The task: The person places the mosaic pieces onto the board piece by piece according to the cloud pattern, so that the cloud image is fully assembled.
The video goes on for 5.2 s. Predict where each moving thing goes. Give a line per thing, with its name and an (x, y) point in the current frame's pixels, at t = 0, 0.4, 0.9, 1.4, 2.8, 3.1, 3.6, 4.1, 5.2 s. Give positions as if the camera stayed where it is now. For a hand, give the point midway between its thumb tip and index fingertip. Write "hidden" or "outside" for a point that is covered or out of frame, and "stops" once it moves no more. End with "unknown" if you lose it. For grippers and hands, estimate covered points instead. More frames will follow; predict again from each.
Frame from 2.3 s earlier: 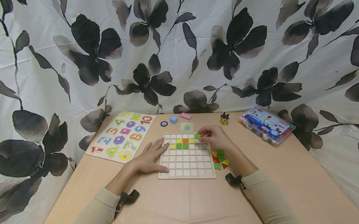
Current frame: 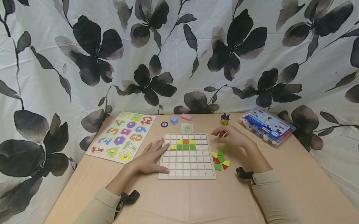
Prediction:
yellow quarter-circle tile: (223, 144) (222, 144) (223, 143) (216, 139) (198, 147) stops
right hand: (214, 138) (219, 144) (222, 144) (216, 141) (199, 150) (199, 150) (206, 142) (213, 148) (212, 156)

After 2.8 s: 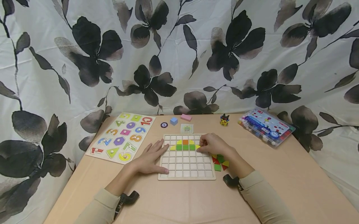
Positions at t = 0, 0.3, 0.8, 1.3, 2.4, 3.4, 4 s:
yellow quarter-circle tile: (214, 156) (214, 156) (214, 156) (214, 156) (214, 154) (207, 144) (179, 142)
right hand: (198, 150) (198, 150) (206, 143) (213, 148) (212, 156) (205, 146) (180, 144)

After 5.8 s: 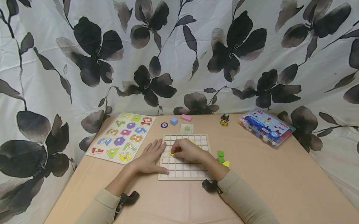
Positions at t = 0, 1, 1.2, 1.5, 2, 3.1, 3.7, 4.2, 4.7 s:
green square tile: (220, 154) (220, 154) (220, 154) (220, 154) (221, 153) (212, 145) (193, 144) (182, 149) (179, 153)
right hand: (171, 156) (189, 143) (197, 141) (212, 144) (221, 153) (211, 143) (192, 145) (180, 151) (177, 155)

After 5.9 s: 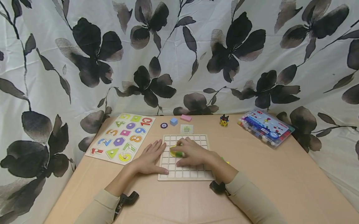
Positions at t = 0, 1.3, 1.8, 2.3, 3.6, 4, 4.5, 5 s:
green square tile: hidden (220, 159) (220, 157) (218, 151) (192, 144) (186, 153) stops
right hand: (172, 157) (217, 161) (218, 159) (217, 153) (191, 146) (186, 154) (186, 155) (188, 152)

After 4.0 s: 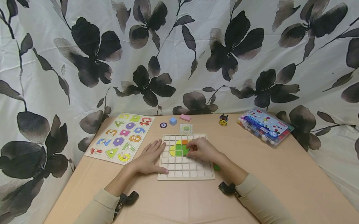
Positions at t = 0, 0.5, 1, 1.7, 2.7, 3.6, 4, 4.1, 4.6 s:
green square tile: (217, 168) (217, 168) (217, 168) (217, 168) (217, 164) (207, 150) (196, 147) (195, 148) (192, 153)
right hand: (185, 153) (185, 155) (188, 152) (215, 167) (217, 167) (206, 149) (197, 148) (195, 149) (191, 154)

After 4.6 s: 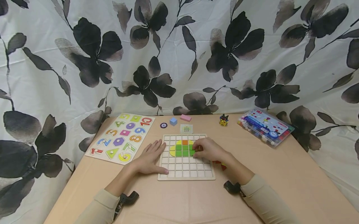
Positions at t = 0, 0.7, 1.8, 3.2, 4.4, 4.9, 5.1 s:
yellow quarter-circle tile: (226, 164) (226, 164) (226, 163) (210, 149) (198, 153) stops
right hand: (191, 154) (197, 152) (224, 166) (208, 149) (198, 155) (209, 152) (213, 154)

